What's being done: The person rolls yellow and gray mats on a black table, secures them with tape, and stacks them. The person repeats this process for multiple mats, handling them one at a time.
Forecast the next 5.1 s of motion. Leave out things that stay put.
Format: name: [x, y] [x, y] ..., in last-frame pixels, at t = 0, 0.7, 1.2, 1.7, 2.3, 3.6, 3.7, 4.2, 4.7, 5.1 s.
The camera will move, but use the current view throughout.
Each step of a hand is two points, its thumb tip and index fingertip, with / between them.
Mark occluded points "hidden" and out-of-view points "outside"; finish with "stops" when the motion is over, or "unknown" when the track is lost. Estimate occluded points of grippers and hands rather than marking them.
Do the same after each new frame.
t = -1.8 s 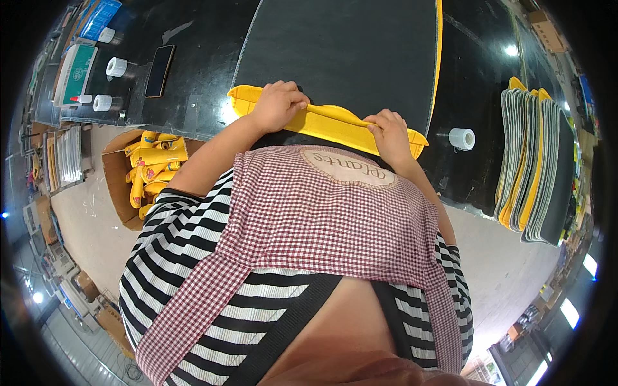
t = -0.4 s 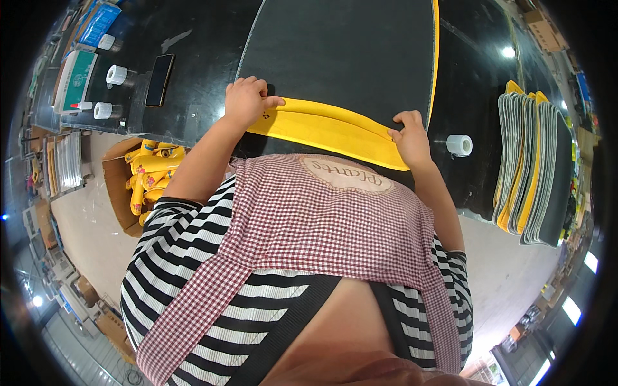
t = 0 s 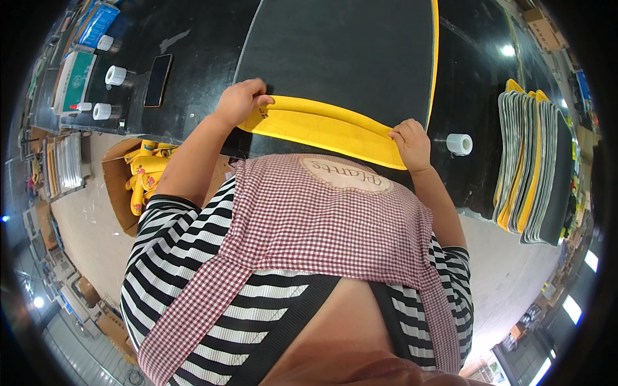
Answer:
yellow and gray mat: [338, 64] [340, 51] [336, 36] [345, 23] [349, 15] [338, 59] [336, 62] [340, 41] [349, 26] [353, 20]
left hand: [273, 97]/[259, 97] [272, 85]/[271, 81] [315, 72]/[297, 40] [318, 38]/[314, 32] [316, 40]/[318, 27] [259, 76]/[258, 67] [263, 85]/[264, 70] [323, 60]/[313, 33] [330, 47]/[331, 32] [326, 40]/[331, 20]
right hand: [390, 134]/[396, 132] [399, 117]/[398, 111] [389, 90]/[398, 66] [386, 85]/[398, 67] [388, 60]/[391, 45] [415, 120]/[423, 101] [415, 116]/[425, 97] [394, 91]/[402, 67] [379, 73]/[390, 46] [377, 54]/[389, 39]

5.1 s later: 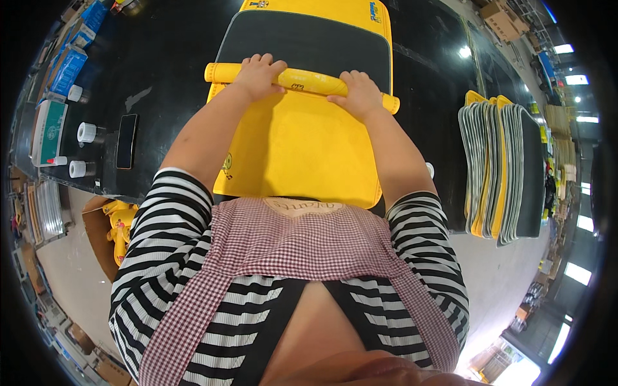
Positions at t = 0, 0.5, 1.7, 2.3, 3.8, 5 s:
yellow and gray mat: [305, 66] [286, 133] [307, 91] [299, 157] [290, 156] [291, 157]
roll of clear tape: [430, 171] [430, 171] [430, 171] [430, 171] [312, 164] [292, 185]
left hand: [280, 91]/[284, 68] [207, 142]/[201, 131] [309, 96]/[306, 73] [289, 180]/[289, 152] [305, 174]/[308, 136] [272, 179]/[286, 158]
right hand: [331, 98]/[342, 80] [368, 177]/[371, 163] [334, 116]/[342, 91] [329, 178]/[333, 155] [311, 156]/[312, 150] [306, 172]/[305, 133]

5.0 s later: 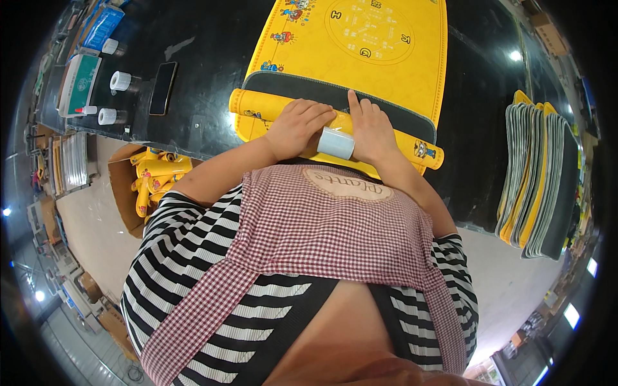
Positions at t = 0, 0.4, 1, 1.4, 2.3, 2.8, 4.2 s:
yellow and gray mat: [338, 116] [341, 104] [355, 62] [350, 58] [358, 47] [360, 65] hidden
roll of clear tape: [336, 144] [349, 143] [369, 34] [358, 78] [377, 31] [372, 110] [471, 157]
left hand: [315, 136]/[333, 115] [327, 106]/[339, 88] [340, 75]/[348, 48] [336, 67]/[343, 46] [346, 54]/[353, 29] [345, 71]/[346, 51] [173, 122]/[161, 115]
right hand: [351, 135]/[355, 94] [343, 140]/[347, 106] [362, 40]/[363, 34] [353, 84]/[353, 61] [370, 37]/[372, 23] [363, 115]/[359, 95] [478, 164]/[475, 157]

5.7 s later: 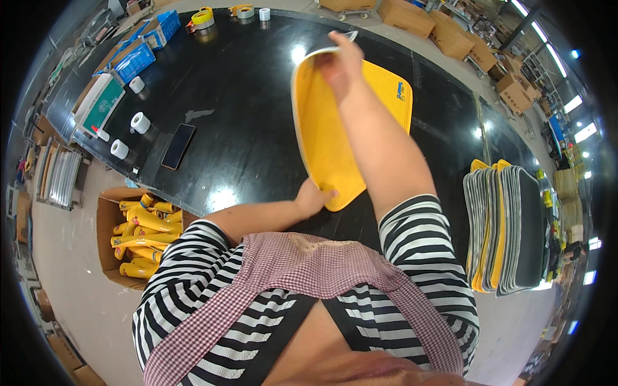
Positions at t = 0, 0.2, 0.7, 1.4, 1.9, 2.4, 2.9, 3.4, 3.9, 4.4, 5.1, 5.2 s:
yellow and gray mat: [333, 121] [364, 61] [332, 151] [331, 151] [334, 139] [335, 140] [331, 161] [327, 172] [326, 169] stops
left hand: [333, 192]/[332, 175] [273, 60]/[272, 51] [256, 194]/[262, 192] [267, 209]/[263, 204] [286, 169]/[279, 166] [306, 191]/[311, 177] [294, 219]/[301, 208] [291, 222]/[297, 216] [295, 211]/[293, 208] [269, 207]/[278, 203] [272, 204]/[270, 196] [271, 208]/[272, 199]
right hand: [330, 31]/[332, 30] [453, 23]/[433, 14] [388, 202]/[396, 189] [386, 221]/[391, 208] [413, 208]/[401, 200] [361, 206]/[359, 189] [345, 235]/[344, 220] [339, 236]/[335, 227] [343, 227]/[346, 227] [359, 237]/[347, 227] [361, 232]/[362, 228] [359, 238]/[359, 229]

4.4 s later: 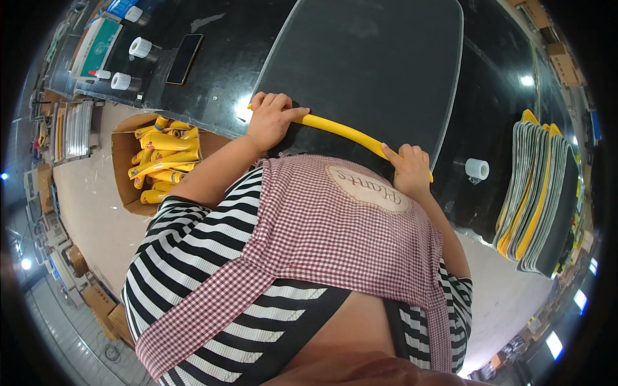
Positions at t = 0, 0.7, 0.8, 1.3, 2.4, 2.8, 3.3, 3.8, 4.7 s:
yellow and gray mat: [362, 72] [365, 73] [363, 73] [367, 68] [378, 31] [379, 26] [369, 66] [386, 43] [361, 108]
left hand: [293, 116]/[305, 110] [298, 111]/[296, 103] [296, 117]/[297, 106] [302, 93]/[301, 89] [348, 42]/[346, 39] [351, 54]/[351, 33] [342, 116]/[342, 80] [374, 78]/[383, 64] [352, 152]/[359, 127]
right hand: [398, 160]/[385, 146] [400, 155]/[402, 150] [398, 161]/[399, 151] [413, 144]/[412, 140] [407, 109]/[422, 88] [413, 83]/[423, 67] [397, 148]/[411, 119] [410, 85]/[420, 66] [377, 164]/[394, 140]

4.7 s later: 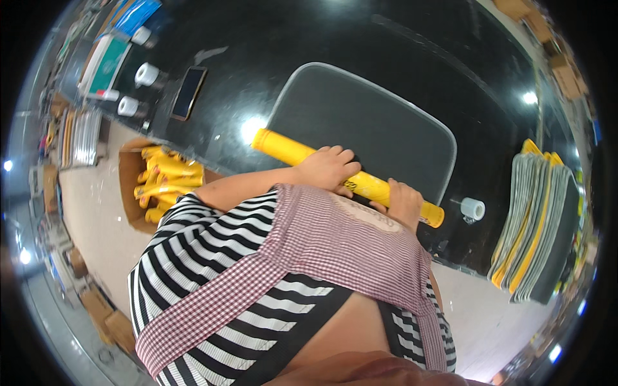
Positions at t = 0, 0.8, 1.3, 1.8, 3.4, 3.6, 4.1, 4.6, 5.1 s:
yellow and gray mat: [359, 150] [358, 156] [373, 129] [375, 125] [359, 156] [359, 156] [364, 141] [367, 140] [387, 107]
roll of clear tape: [472, 208] [472, 208] [472, 208] [471, 209] [373, 200] [363, 186] [369, 162] [360, 189] [403, 87]
left hand: [349, 195]/[356, 170] [278, 136]/[268, 122] [361, 153]/[379, 132] [363, 136]/[383, 118] [374, 140]/[374, 137] [357, 121]/[357, 110] [338, 152]/[357, 134] [354, 151]/[366, 119] [376, 103]/[381, 86]
right hand: [373, 204]/[391, 180] [427, 211]/[434, 199] [402, 133]/[407, 124] [474, 199]/[474, 184] [363, 176]/[392, 138] [363, 176]/[379, 138] [375, 162]/[385, 123] [360, 171]/[375, 141] [401, 89]/[402, 87]

